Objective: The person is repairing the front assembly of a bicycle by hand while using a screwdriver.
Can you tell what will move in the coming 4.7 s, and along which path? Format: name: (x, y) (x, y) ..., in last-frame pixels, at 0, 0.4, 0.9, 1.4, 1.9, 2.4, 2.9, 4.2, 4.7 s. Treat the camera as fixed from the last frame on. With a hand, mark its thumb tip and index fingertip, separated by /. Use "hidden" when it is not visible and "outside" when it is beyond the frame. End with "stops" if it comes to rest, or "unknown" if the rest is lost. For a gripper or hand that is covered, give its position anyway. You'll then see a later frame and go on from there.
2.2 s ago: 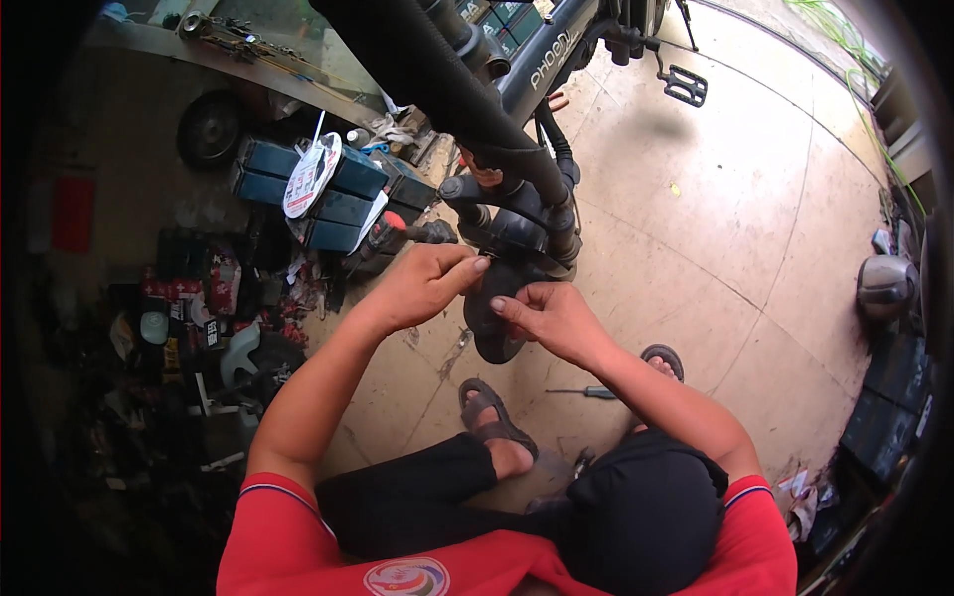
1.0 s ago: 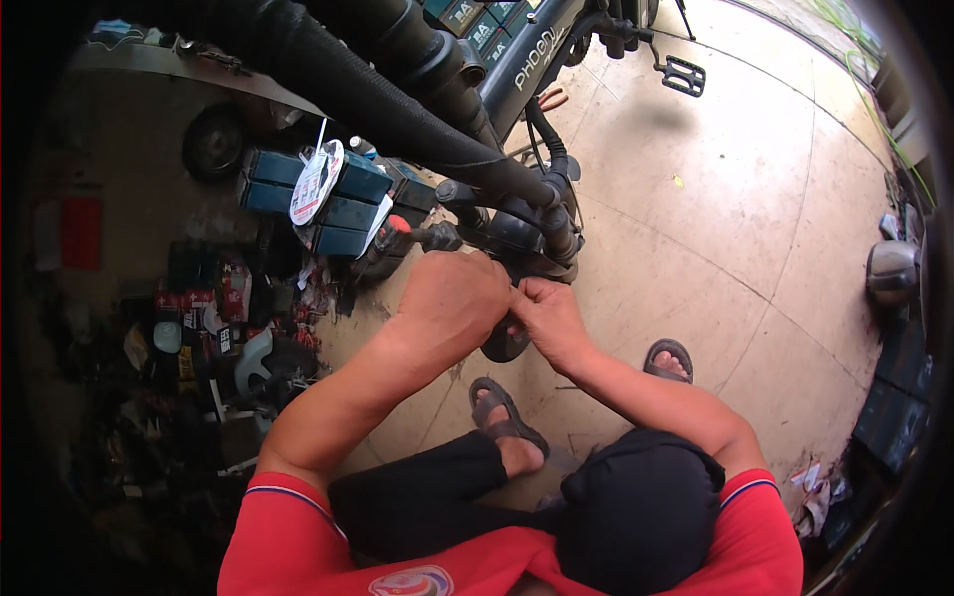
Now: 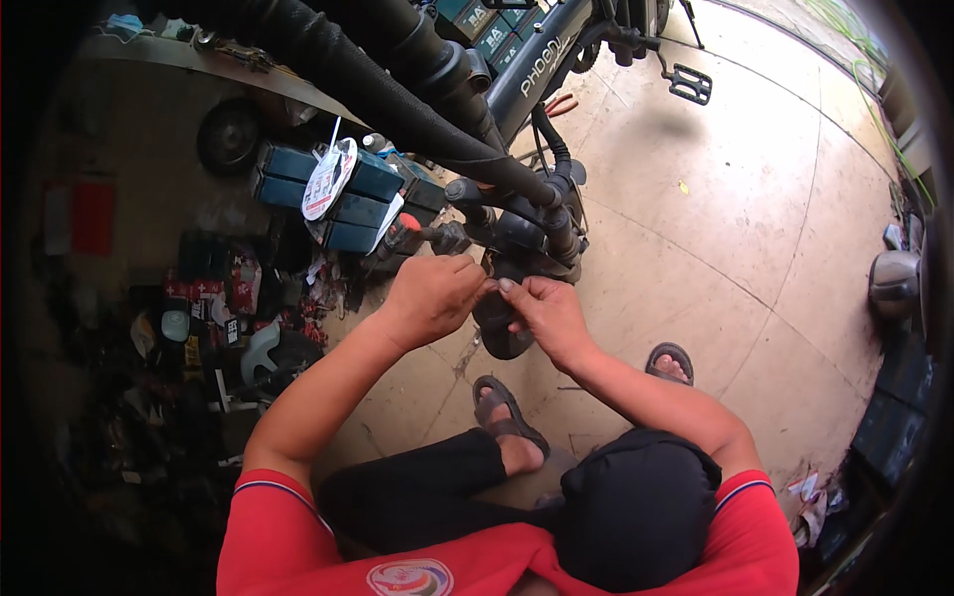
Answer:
black folding electric bicycle: (495, 127) (495, 124) (502, 131) (512, 131) (510, 121) (501, 125) (507, 118) (516, 78) (516, 78)
short thin metal wire: hidden hidden (484, 257) (494, 255) (490, 263) (488, 274) (486, 286) (308, 405) (339, 391)
left hand: (489, 285)/(473, 284) (500, 291)/(484, 287) (484, 281)/(470, 270) (486, 275)/(469, 273) (495, 278)/(482, 285) (509, 290)/(492, 302) (493, 313)/(475, 315) (305, 397)/(319, 428) (354, 423)/(386, 413)
right hand: (505, 281)/(511, 310) (505, 284)/(512, 312) (512, 281)/(527, 307) (513, 279)/(520, 305) (514, 281)/(520, 307) (512, 282)/(518, 310) (510, 279)/(515, 308) (373, 451)/(342, 438) (443, 388)/(464, 380)

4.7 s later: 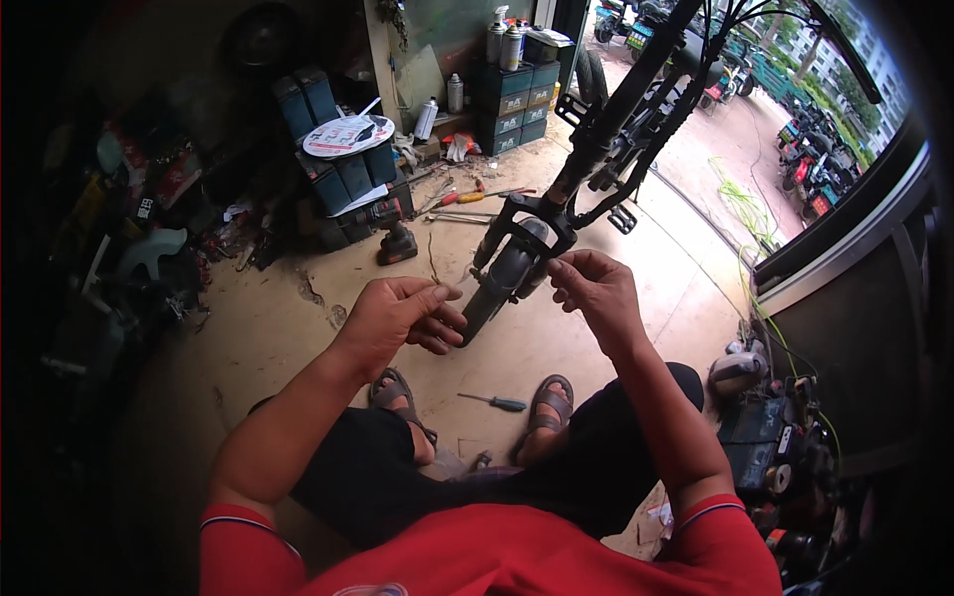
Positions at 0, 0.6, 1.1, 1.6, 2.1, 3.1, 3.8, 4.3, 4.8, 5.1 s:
green-handled screwdriver: (493, 401) (493, 401) (490, 402) (487, 403) (484, 404) (528, 356) (416, 360) (513, 297) (520, 306) (519, 309)
short thin metal wire: (432, 259) hidden hidden (420, 352) (427, 313) (437, 263) (420, 203) hidden hidden hidden
small metal screw: hidden hidden hidden (476, 296) (438, 309) (475, 230) (464, 135) (514, 232) (521, 240) (519, 241)
left hand: (442, 287)/(457, 295) (462, 316)/(454, 326) (475, 332)/(485, 323) (471, 290)/(470, 293) (433, 305)/(439, 306) (469, 223)/(476, 227) (452, 127)/(466, 132) (503, 223)/(505, 230) (513, 231)/(516, 240) (515, 232)/(519, 243)
right hand: (551, 269)/(555, 273) (510, 324)/(508, 310) (501, 341)/(503, 330) (481, 365)/(481, 357) (495, 413)/(498, 408) (531, 349)/(524, 353) (423, 389)/(440, 389) (505, 324)/(532, 301) (512, 332)/(534, 312) (512, 331)/(535, 312)

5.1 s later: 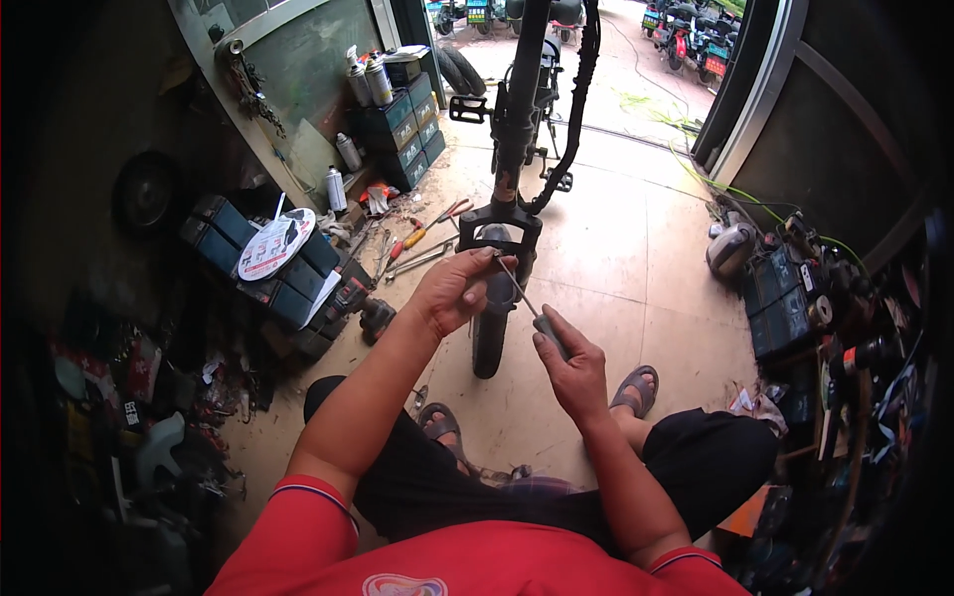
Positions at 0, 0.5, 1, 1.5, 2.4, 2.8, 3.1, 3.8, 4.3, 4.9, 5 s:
green-handled screwdriver: (535, 314) (507, 322) (503, 318) (506, 311) (503, 301) (505, 304) (505, 308) (504, 305) (507, 305) stops
left hand: (488, 248)/(498, 257) (496, 256)/(497, 267) (498, 261)/(496, 259) (496, 258)/(491, 257) (505, 275)/(508, 290) (513, 280)/(516, 291) (515, 283)/(516, 291) (515, 276)/(518, 287) (484, 274)/(480, 285) (501, 283)/(494, 293) (501, 284)/(495, 292)
right hand: (540, 338)/(548, 309) (516, 335)/(509, 338) (510, 325)/(500, 331) (513, 318)/(505, 323) (517, 312)/(492, 313) (517, 324)/(493, 329) (526, 329)/(498, 331) (517, 328)/(497, 329) (523, 320)/(500, 328) stops

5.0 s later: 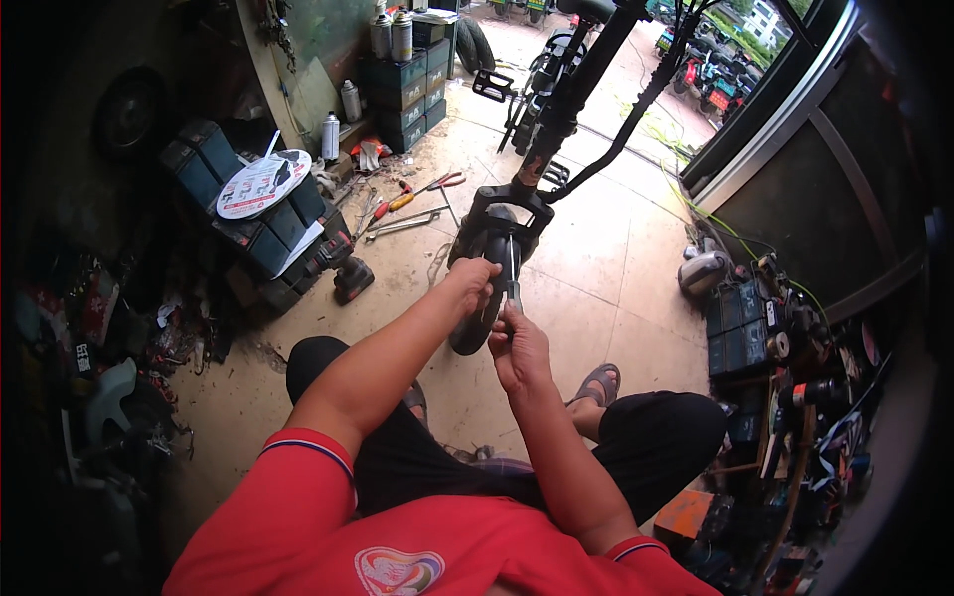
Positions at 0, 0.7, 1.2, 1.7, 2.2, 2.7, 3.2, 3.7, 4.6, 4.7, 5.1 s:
left hand: (499, 264)/(491, 272) (498, 266)/(492, 276) (488, 266)/(486, 273) (489, 265)/(487, 273) (489, 265)/(482, 271) (488, 269)/(485, 274) (491, 268)/(487, 274) (486, 222)/(457, 204) (500, 217)/(482, 208) (501, 216)/(482, 207) (468, 204)/(464, 188)
right hand: (527, 302)/(500, 304) (521, 301)/(501, 305) (512, 304)/(492, 311) (516, 301)/(493, 305) (518, 299)/(501, 303) (511, 295)/(496, 300) (520, 295)/(503, 290) (511, 293)/(518, 283) (520, 289)/(514, 275) (518, 291)/(517, 276) (517, 292)/(519, 285)

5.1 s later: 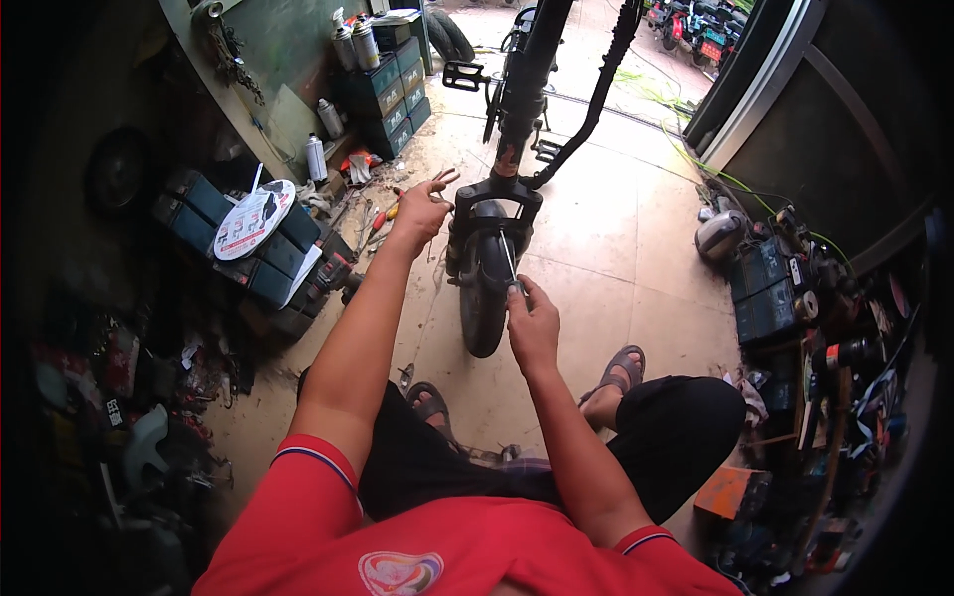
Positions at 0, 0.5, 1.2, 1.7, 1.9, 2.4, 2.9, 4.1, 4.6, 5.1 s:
black folding electric bicycle: (516, 130) (516, 130) (516, 130) (516, 130) (516, 130) (516, 130) (516, 130) (496, 131) (482, 137) (472, 138)
green-handled screwdriver: (516, 280) (511, 283) (510, 272) (513, 273) (515, 275) (596, 258) (600, 142) (546, 194) (520, 234) (535, 273)
short thin metal wire: (431, 246) hidden hidden hidden hidden hidden (471, 171) hidden hidden hidden
left hand: (453, 204)/(448, 188) (482, 202)/(456, 187) (469, 217)/(463, 219) (470, 217)/(465, 221) (468, 215)/(462, 221) (475, 210)/(466, 220) (493, 183)/(460, 168) (537, 61)/(502, 50) (508, 73)/(496, 68) (498, 84)/(477, 70)
right hand: (515, 291)/(518, 281) (510, 296)/(521, 279) (501, 296)/(511, 273) (501, 299)/(498, 283) (498, 297)/(509, 276) (577, 260)/(565, 263) (572, 160)/(570, 155) (526, 203)/(518, 207) (495, 251)/(491, 244) (511, 283)/(512, 286)

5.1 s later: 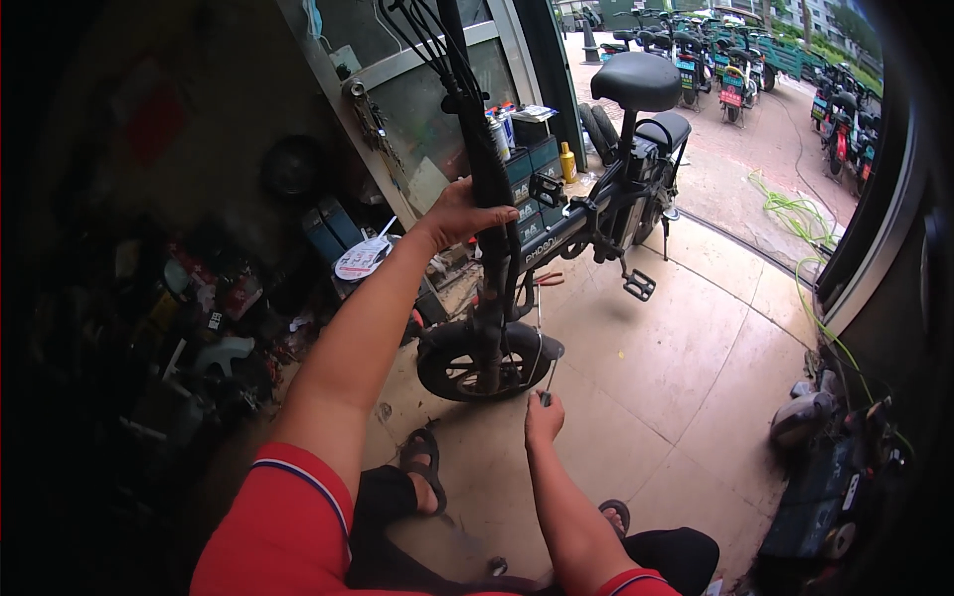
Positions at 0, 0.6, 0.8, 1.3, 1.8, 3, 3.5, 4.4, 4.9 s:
black folding electric bicycle: (522, 253) (544, 245) stops
green-handled screwdriver: (547, 392) (633, 444) (657, 424) (684, 450) (732, 543) outside hidden hidden hidden
left hand: (516, 213)/(509, 196) (506, 218)/(462, 188) (467, 268)/(478, 273) (647, 386)/(667, 352) (578, 447)/(585, 437) (676, 453)/(681, 451) (711, 499)/(716, 490) (699, 500)/(702, 496) (694, 496)/(695, 495)
right hand: (537, 392)/(540, 395) (620, 444)/(623, 448) (638, 412)/(641, 421) (649, 444)/(647, 430) (715, 530)/(717, 529) unknown

